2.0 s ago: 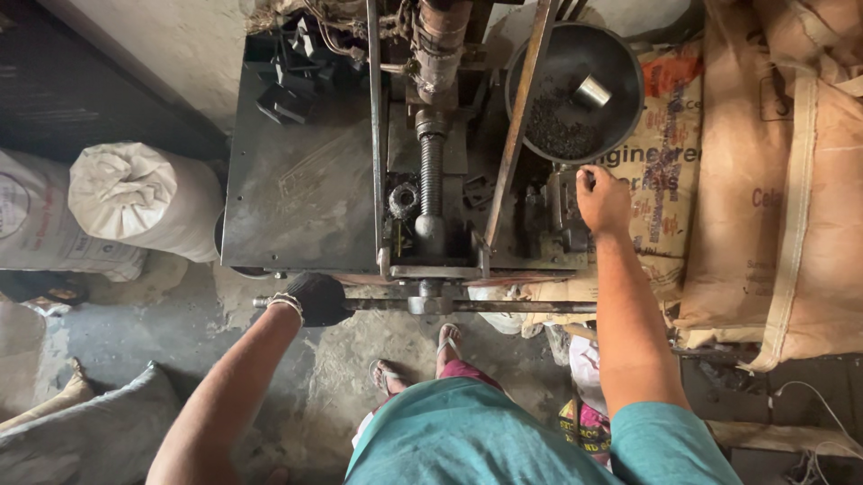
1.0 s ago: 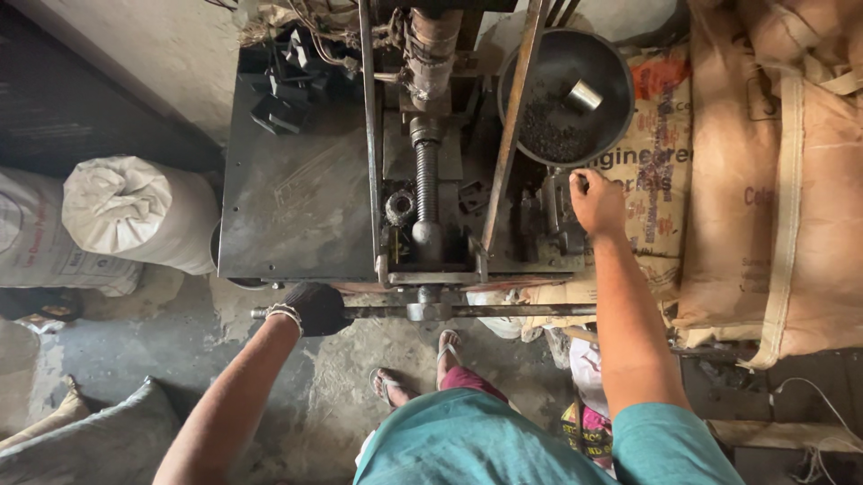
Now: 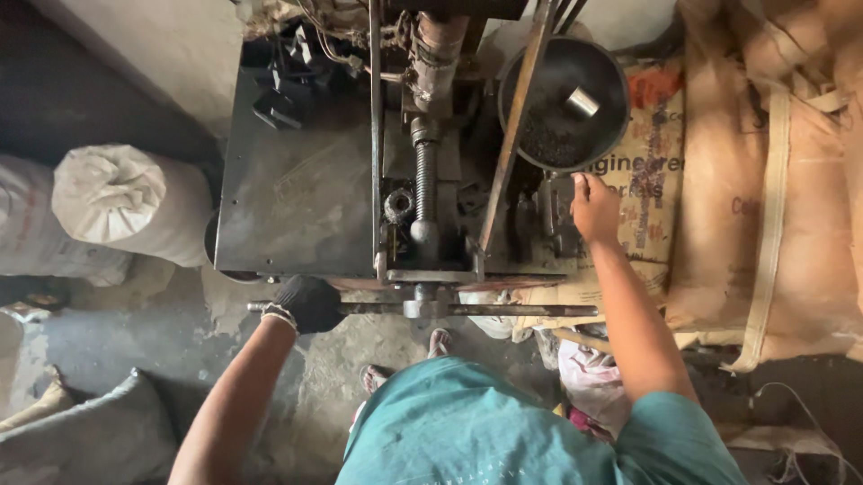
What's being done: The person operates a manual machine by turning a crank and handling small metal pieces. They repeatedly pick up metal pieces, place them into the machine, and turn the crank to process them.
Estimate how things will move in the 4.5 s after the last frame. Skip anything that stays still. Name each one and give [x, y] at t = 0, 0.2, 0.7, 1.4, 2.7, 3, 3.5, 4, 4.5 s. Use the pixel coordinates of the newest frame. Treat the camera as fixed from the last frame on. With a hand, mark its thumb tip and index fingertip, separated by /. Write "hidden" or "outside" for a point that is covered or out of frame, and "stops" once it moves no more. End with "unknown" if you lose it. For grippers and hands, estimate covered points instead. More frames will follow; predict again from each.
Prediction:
long steel crank bar: [425, 309] [426, 312] [427, 301] [433, 302] [438, 307] [432, 306] [433, 310] [433, 319] [442, 329]
small shiny metal cup: [583, 102] [583, 102] [583, 102] [583, 102] [583, 102] [583, 102] [583, 102] [606, 94] [573, 124]
small black switch lever: [584, 187] [594, 188] [585, 207] [595, 239] [593, 255] hidden hidden hidden hidden
left hand: [337, 311]/[325, 315] [338, 313]/[326, 314] [340, 305]/[331, 299] [341, 309]/[334, 303] [353, 309]/[345, 306] [344, 303]/[337, 302] [349, 306]/[336, 307] [353, 315]/[345, 318] [356, 336]/[350, 335]
right hand: [577, 175]/[573, 176] [595, 179]/[589, 172] [577, 213]/[594, 207] [597, 237]/[592, 229] [600, 249]/[593, 244] [596, 226]/[597, 237] [536, 129]/[548, 103] [547, 103]/[560, 86] [525, 114]/[534, 94]

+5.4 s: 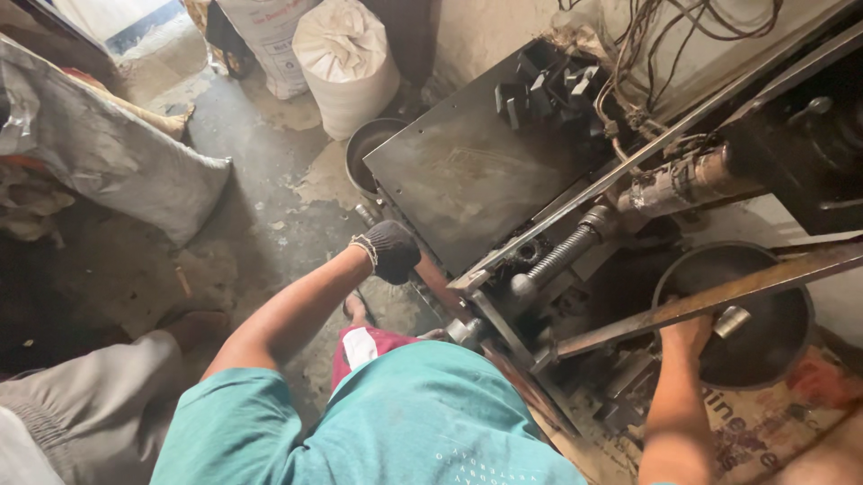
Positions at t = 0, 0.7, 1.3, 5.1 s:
long steel crank bar: [462, 331] [461, 333] [477, 340] [489, 321]
left hand: [399, 272]/[397, 265] [396, 273]/[394, 267] [420, 274]/[417, 269] [428, 255]/[432, 240]
right hand: [670, 288]/[682, 296] [704, 305]/[712, 318] outside outside

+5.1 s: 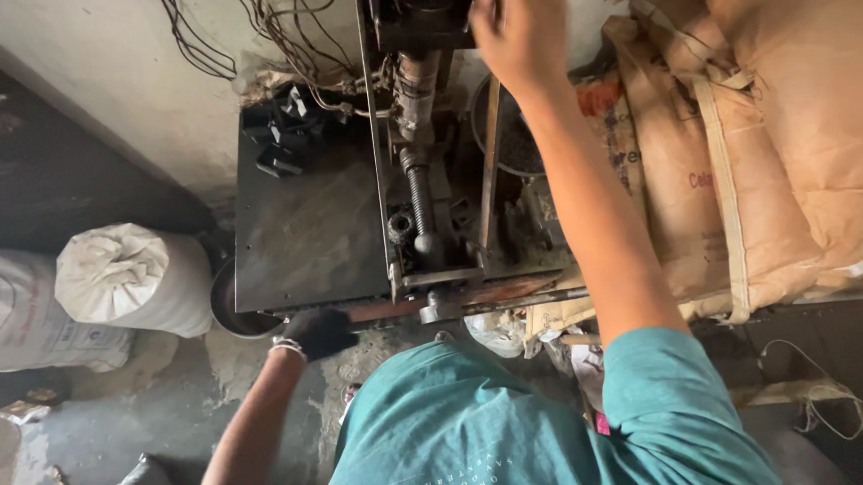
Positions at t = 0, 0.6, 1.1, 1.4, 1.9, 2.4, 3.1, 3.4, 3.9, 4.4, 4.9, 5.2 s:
long steel crank bar: [440, 313] [452, 325] [453, 322] [457, 325] [456, 314] [460, 314] [465, 327] [462, 329] [470, 330] [469, 320] stops
small black switch lever: hidden [572, 188] [576, 186] [577, 184] [579, 187] [593, 232] [602, 233] stops
left hand: [354, 337]/[344, 328] [350, 342]/[338, 343] [350, 337]/[340, 336] [347, 336]/[340, 336] [350, 328]/[344, 328] [352, 340]/[336, 337] [353, 338]/[343, 332] [351, 335]/[341, 332] [355, 347]/[343, 345] [350, 343]/[340, 341] [349, 348]/[337, 344] [346, 341]/[331, 345]
right hand: [509, 14]/[513, 8] [569, 179]/[572, 178] [573, 178]/[576, 179] [572, 177]/[576, 176] [577, 180]/[581, 182] [586, 221]/[594, 217] [549, 177]/[548, 173] [471, 167]/[466, 160] [460, 163]/[461, 159] [540, 140]/[542, 142] [619, 251]/[626, 248] [628, 267]/[613, 282]

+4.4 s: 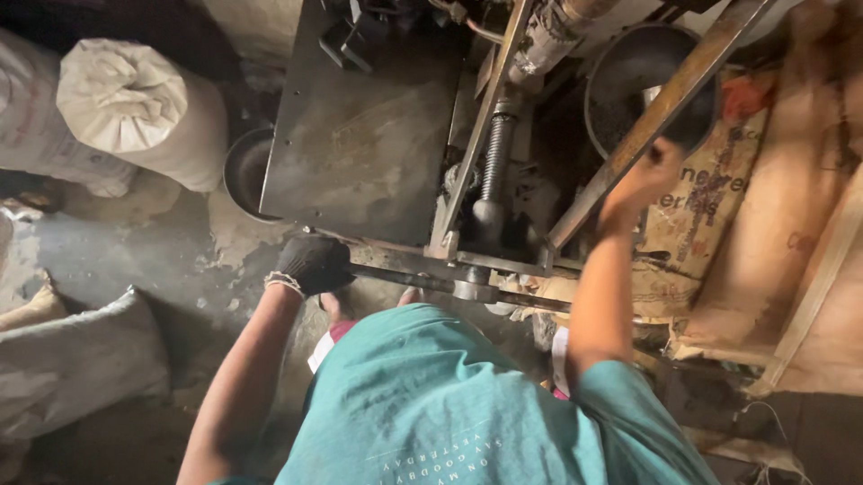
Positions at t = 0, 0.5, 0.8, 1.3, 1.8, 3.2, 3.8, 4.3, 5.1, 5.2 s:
long steel crank bar: [473, 290] [473, 289] [475, 288] [479, 292] [470, 297] [495, 268] [484, 271] stops
metal mold block with pins: hidden [486, 71] [486, 71] [486, 71] [486, 71] [486, 71] hidden hidden [329, 112] [328, 105]
left hand: [348, 272]/[338, 265] [346, 275]/[333, 266] [344, 268]/[328, 265] [358, 268]/[343, 267] [355, 216]/[353, 215] [380, 159]/[385, 143] [477, 53]/[456, 16] [457, 67]/[436, 21] [312, 87]/[311, 76] [313, 79]/[318, 71]
right hand: [641, 134]/[641, 137] [657, 284]/[666, 284] [656, 302]/[635, 312] [695, 312]/[672, 321] [431, 291]/[435, 286] [608, 221]/[619, 218] [519, 86]/[518, 90] [542, 89]/[552, 83] [313, 147]/[368, 105] [308, 136]/[369, 98]

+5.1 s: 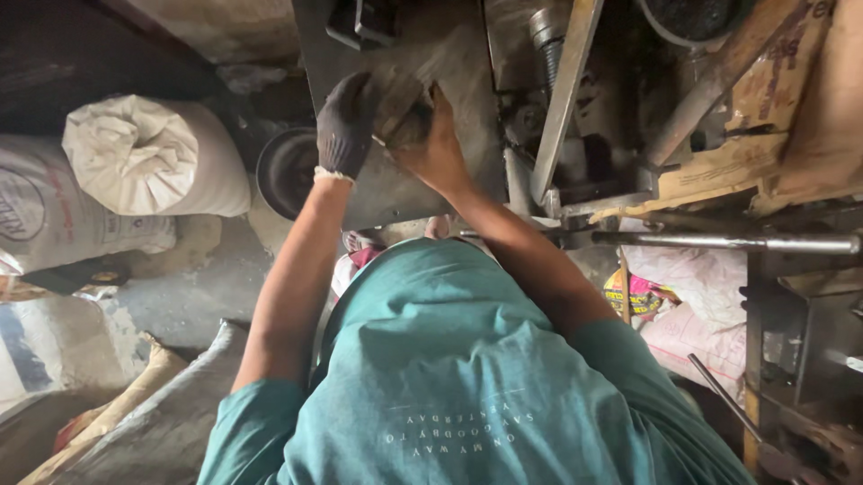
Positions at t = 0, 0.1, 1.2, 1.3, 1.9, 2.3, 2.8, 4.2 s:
flat metal mold plate: [413, 121] [407, 115] [436, 134] [435, 135] [504, 23] [517, 4] [508, 26] [508, 26]
left hand: [373, 90]/[363, 75] [370, 79]/[366, 66] [404, 142]/[401, 121] [423, 168]/[418, 134] [510, 43]/[511, 3] [513, 30]/outside [405, 186]/[399, 165] [393, 154]/[363, 114]
right hand: [387, 151]/[436, 84] [378, 141]/[432, 74] [447, 171]/[489, 118] [513, 169]/[528, 146] [591, 131]/[591, 126] outside outside [572, 153]/[578, 152]

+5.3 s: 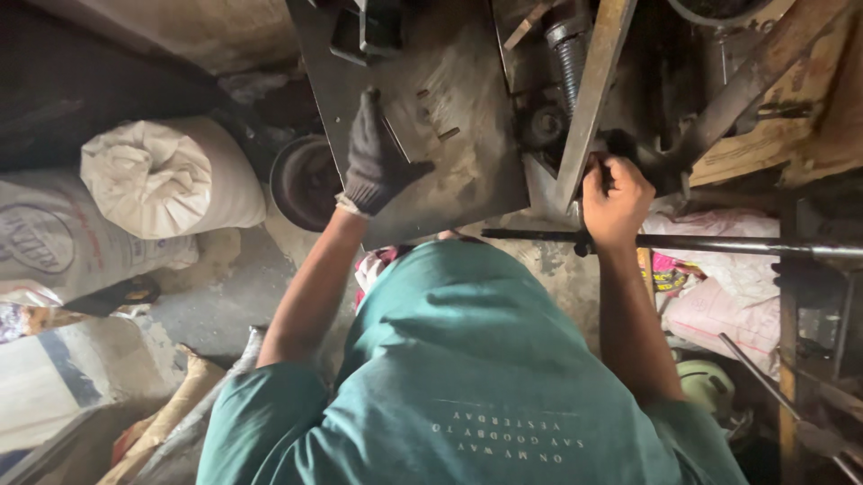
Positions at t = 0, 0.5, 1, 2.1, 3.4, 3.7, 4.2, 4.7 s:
metal mold block with pins: [409, 124] [457, 99] [450, 132] [401, 164] hidden hidden [385, 144] [385, 144]
black square plastic frame: hidden hidden hidden [424, 168] [453, 153] [472, 162] [476, 179] [411, 68]
left hand: [429, 165]/[359, 89] [465, 154]/[424, 55] [477, 163]/[495, 98] [420, 201]/[410, 115] [417, 196]/[413, 114] [431, 198]/[400, 114] [352, 211]/[353, 194] [367, 220]/[371, 205]
right hand: [596, 162]/[597, 157] [598, 154]/[604, 152] [594, 150]/[601, 152] [415, 154]/[415, 154] [475, 158]/[465, 161] [505, 175]/[490, 172] [508, 182]/[490, 184] [416, 73]/[420, 71]

